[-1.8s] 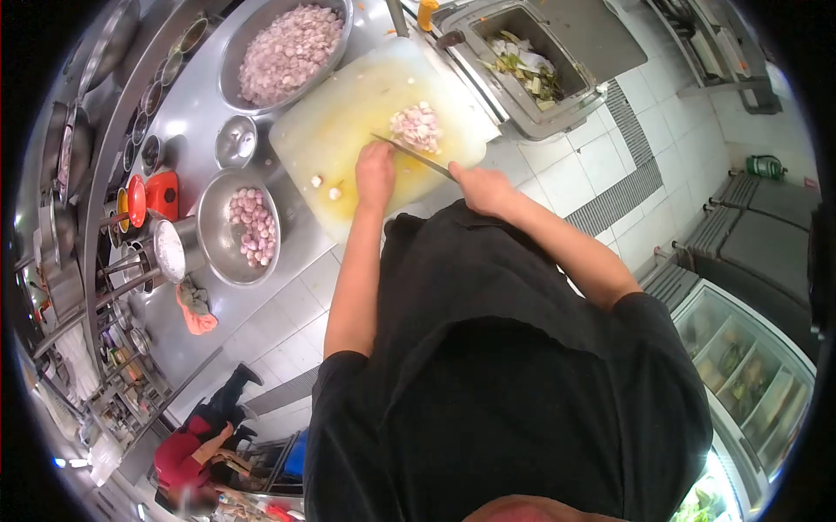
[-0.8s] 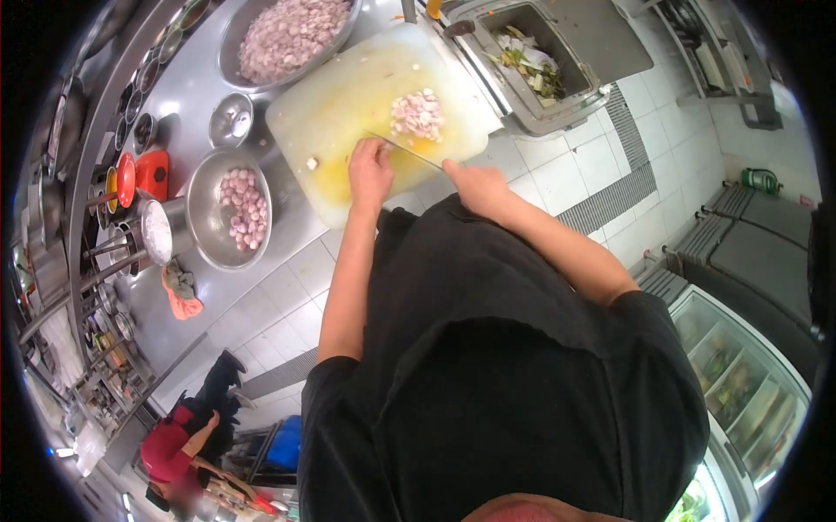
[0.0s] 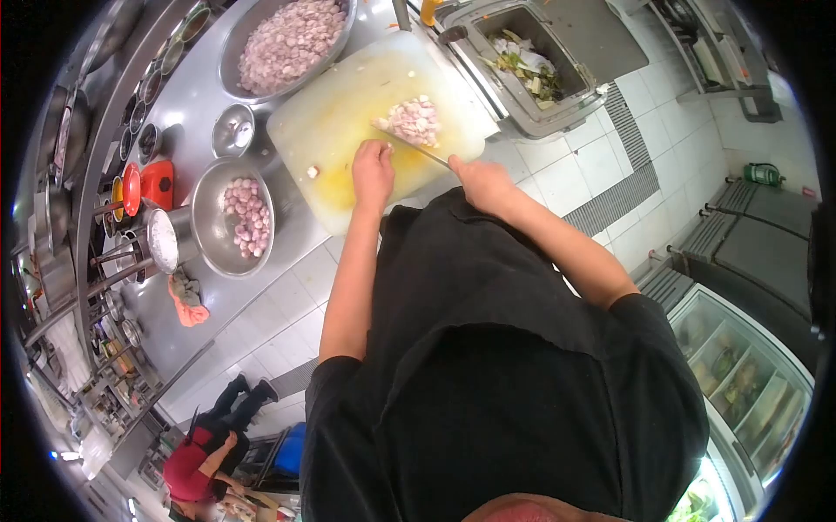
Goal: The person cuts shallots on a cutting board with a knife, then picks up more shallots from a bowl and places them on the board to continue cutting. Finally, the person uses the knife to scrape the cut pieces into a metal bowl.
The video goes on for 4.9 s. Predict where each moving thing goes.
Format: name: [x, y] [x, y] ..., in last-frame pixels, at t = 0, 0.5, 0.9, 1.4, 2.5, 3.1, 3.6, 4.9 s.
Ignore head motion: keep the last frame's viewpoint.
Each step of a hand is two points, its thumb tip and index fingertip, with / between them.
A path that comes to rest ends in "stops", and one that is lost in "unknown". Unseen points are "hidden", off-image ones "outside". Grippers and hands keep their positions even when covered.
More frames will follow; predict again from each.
peeled shallot piece: [312, 172] [312, 172] [312, 172] [312, 172] [312, 172] [333, 158] [374, 154] [383, 147]
left hand: [386, 150]/[386, 147] [388, 147]/[386, 146] [380, 160]/[387, 152] [387, 153]/[391, 149] [387, 152]/[387, 151] [337, 163]/[334, 157] [370, 157]/[369, 152] [379, 146]/[380, 145]

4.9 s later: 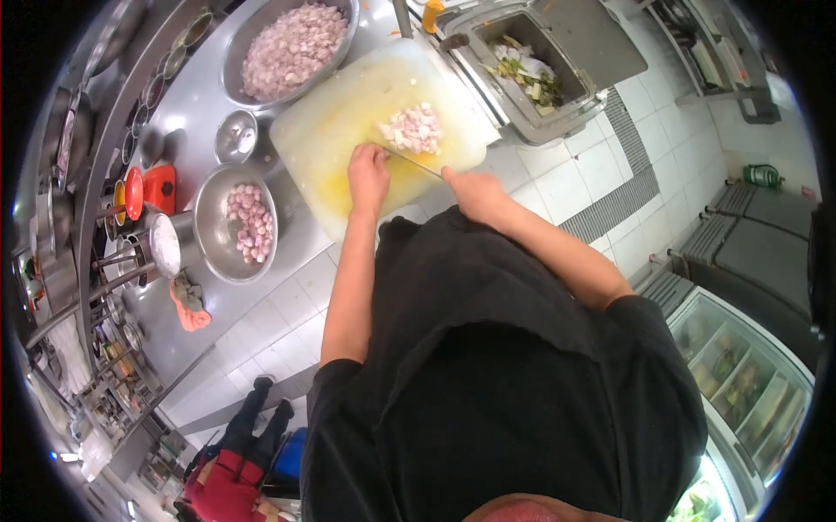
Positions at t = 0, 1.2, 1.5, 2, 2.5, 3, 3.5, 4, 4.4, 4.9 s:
kitchen knife with yellow handle: [422, 166] [429, 167] [434, 161] [431, 163] [427, 160] [425, 160] [487, 121] [476, 153] [441, 177] [412, 108]
pile of chopped shallots: [413, 129] [413, 129] [413, 129] [413, 129] [413, 129] [413, 129] [413, 129] [432, 126] [417, 134] [279, 39]
left hand: [382, 153]/[382, 152] [387, 161]/[390, 156] [387, 152]/[389, 146] [387, 155]/[393, 147] [388, 153]/[392, 149] [385, 154]/[389, 150] [422, 160]/[386, 124] [450, 138]/[424, 100] [427, 126]/[418, 118] [287, 36]/[271, 32]
right hand: [464, 192]/[455, 180] [468, 193]/[459, 180] [474, 191]/[464, 176] [471, 190]/[464, 179] [468, 190]/[459, 175] [467, 187]/[456, 172] [527, 156]/[521, 144] [493, 173]/[492, 175] [450, 189]/[455, 192] [433, 128]/[439, 127]

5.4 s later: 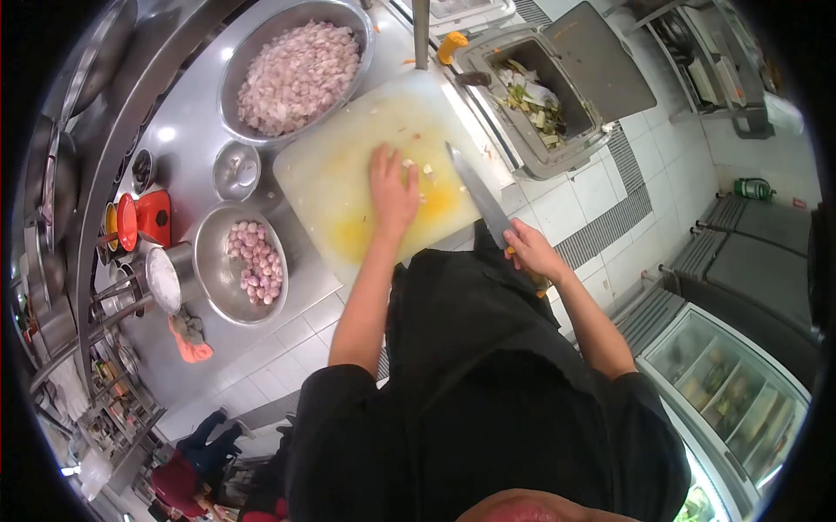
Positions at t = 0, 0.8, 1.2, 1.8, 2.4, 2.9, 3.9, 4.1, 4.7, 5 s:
kitchen knife with yellow handle: [489, 209] [407, 194] [459, 196] [385, 257] [424, 201] [427, 213] [437, 217] stops
handful of peeled shallots: hidden hidden hidden [247, 262] [229, 271] [216, 279] [338, 210] [343, 221] stops
small peeled shallot: hidden hidden hidden hidden hidden hidden hidden [370, 201] [395, 191] [396, 190]
left hand: [414, 168]/[406, 155] [343, 118]/[340, 93] [255, 92]/[260, 62] [282, 263]/[240, 240] [237, 256]/[229, 252] [232, 258]/[229, 255] [370, 203]/[371, 200] [371, 204]/[369, 200] [397, 195]/[395, 192] [398, 195]/[397, 191]
right hand: [506, 233]/[508, 238] [419, 210]/[425, 207] [482, 215]/[486, 209] [414, 267]/[416, 258] [445, 220]/[452, 213] [449, 226]/[454, 217] [478, 244]/[470, 228] [483, 242]/[472, 227] [482, 245]/[474, 232] [479, 234]/[469, 221]

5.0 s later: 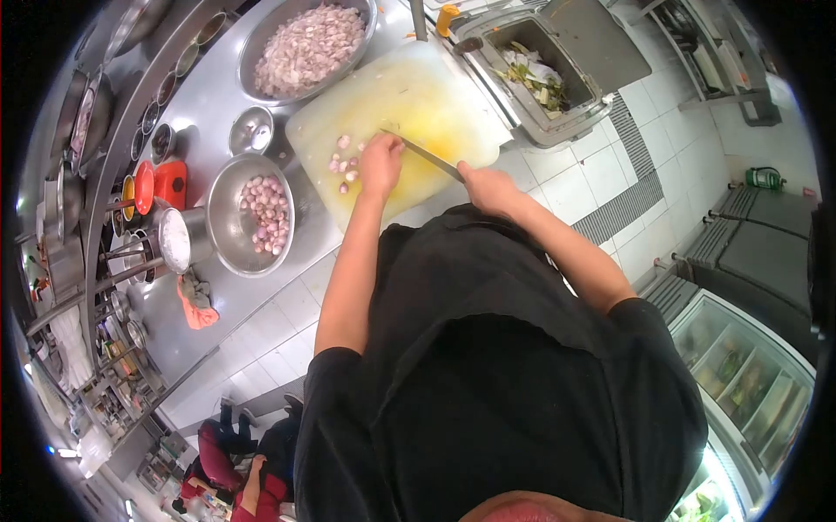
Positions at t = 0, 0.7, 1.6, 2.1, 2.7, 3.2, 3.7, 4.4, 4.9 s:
small peeled shallot: [361, 146] [361, 146] [361, 146] [361, 146] [361, 146] [362, 144] [392, 147] [399, 140] [402, 141]
left hand: [400, 147]/[398, 143] [401, 144]/[405, 140] [403, 144]/[412, 135] [402, 143]/[409, 134] [400, 144]/[407, 137] [363, 149]/[365, 143] [393, 150]/[392, 148] [397, 143]/[399, 141] [397, 144]/[398, 138]

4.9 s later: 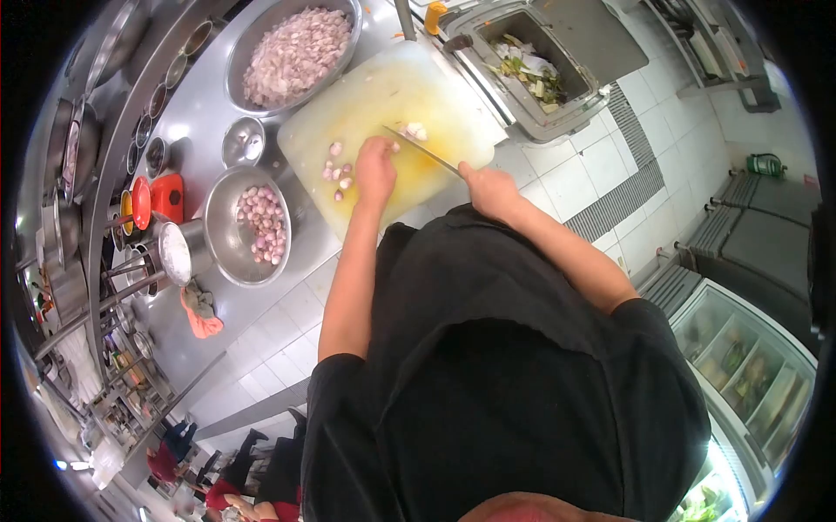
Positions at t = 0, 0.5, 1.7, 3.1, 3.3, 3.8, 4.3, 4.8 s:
small peeled shallot: [334, 149] [334, 149] [349, 146] [388, 157] [387, 157] [395, 149] stops
left hand: [390, 149]/[390, 143] [393, 151]/[396, 148] [357, 150]/[357, 143] [390, 162]/[388, 157] [390, 162]/[388, 158] [397, 154]/[395, 150] stops

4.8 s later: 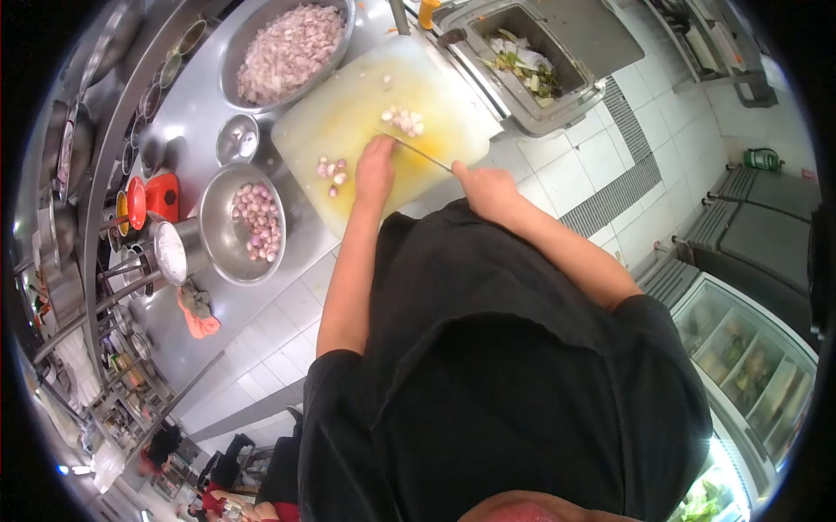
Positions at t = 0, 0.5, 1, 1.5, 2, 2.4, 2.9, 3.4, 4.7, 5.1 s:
kitchen knife with yellow handle: [434, 161] [430, 160] [429, 160] [428, 161] [427, 177] [431, 161] [424, 160] [421, 161] [425, 158] [420, 164]
small peeled shallot: [341, 164] [341, 164] [341, 164] [341, 164] [353, 157] [363, 152] [383, 146] [382, 148] hidden hidden
small peeled shallot: hidden hidden hidden hidden hidden hidden [321, 170] [321, 170] [371, 155] [378, 153]
left hand: [391, 150]/[394, 145] [389, 151]/[392, 146] [389, 149]/[391, 148] [386, 153]/[391, 149] [342, 169]/[344, 163] [363, 150]/[362, 148] [383, 151]/[384, 149] [383, 153]/[382, 152] stops

